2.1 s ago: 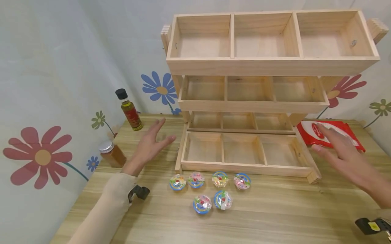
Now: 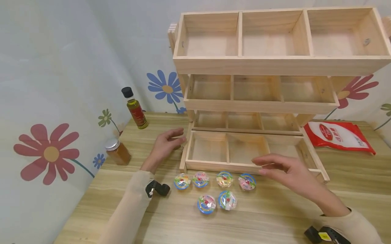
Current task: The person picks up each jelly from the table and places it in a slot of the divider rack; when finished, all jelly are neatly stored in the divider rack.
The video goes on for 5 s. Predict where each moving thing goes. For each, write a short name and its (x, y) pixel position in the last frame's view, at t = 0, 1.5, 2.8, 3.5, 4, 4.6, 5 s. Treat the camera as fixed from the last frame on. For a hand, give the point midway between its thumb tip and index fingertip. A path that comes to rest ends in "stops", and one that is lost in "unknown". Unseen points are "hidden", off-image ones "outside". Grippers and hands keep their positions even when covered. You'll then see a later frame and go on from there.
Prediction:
pink jelly cup: (247, 182) (247, 182) (246, 182) (248, 182) (249, 181) (243, 167) (233, 157)
right hand: (252, 165) (246, 176) (240, 180) (241, 180) (242, 179) (237, 166) (227, 156)

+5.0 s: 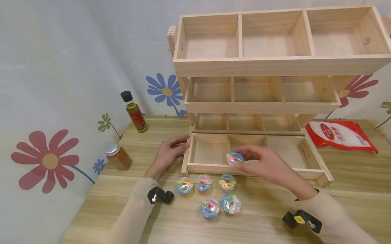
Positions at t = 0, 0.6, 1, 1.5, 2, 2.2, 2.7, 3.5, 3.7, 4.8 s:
pink jelly cup: (235, 159) (220, 152) (215, 149) (211, 145) (207, 144) (205, 144) (204, 144) (201, 143) stops
right hand: (229, 158) (216, 151) (211, 148) (206, 145) (202, 144) (201, 144) (198, 144) (197, 143) (196, 143) (201, 142)

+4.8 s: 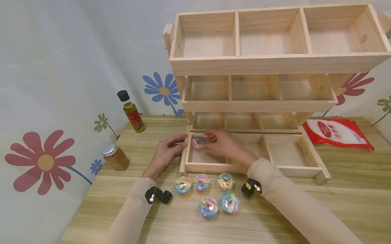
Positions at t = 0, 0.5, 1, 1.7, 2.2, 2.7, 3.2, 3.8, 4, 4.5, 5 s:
right hand: (199, 141) (206, 140) (216, 150) (224, 170) (229, 183) (230, 193) (227, 199) (224, 200) stops

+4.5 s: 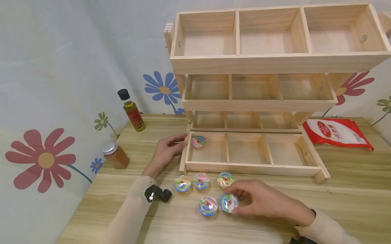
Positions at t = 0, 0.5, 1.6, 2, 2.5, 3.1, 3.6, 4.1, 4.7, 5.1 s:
white jelly cup with blue lid: (229, 203) (230, 202) (218, 176) (209, 166) (200, 153) (196, 146) (197, 147) (197, 151) (196, 153) (197, 155)
right hand: (223, 200) (224, 200) (214, 175) (205, 165) (197, 153) (193, 146) (194, 147) (194, 150) stops

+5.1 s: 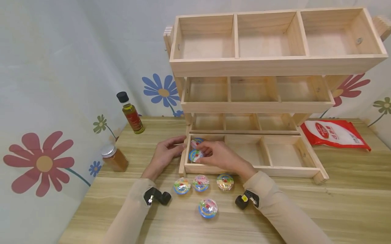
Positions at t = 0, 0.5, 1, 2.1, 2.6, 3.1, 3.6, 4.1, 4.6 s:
right hand: (192, 154) (193, 156) (193, 156) (193, 154) (200, 152) (209, 160) (217, 169) (221, 174) (221, 177)

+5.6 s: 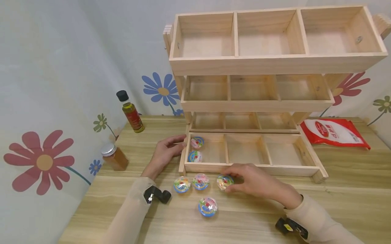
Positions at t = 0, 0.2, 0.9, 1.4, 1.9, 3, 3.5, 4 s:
yellow jelly cup: (225, 182) (225, 183) (225, 183) (227, 175) (229, 156) (230, 140) (234, 141) (235, 141)
right hand: (219, 181) (218, 182) (218, 183) (220, 175) (223, 157) (225, 140) (228, 141) (230, 141)

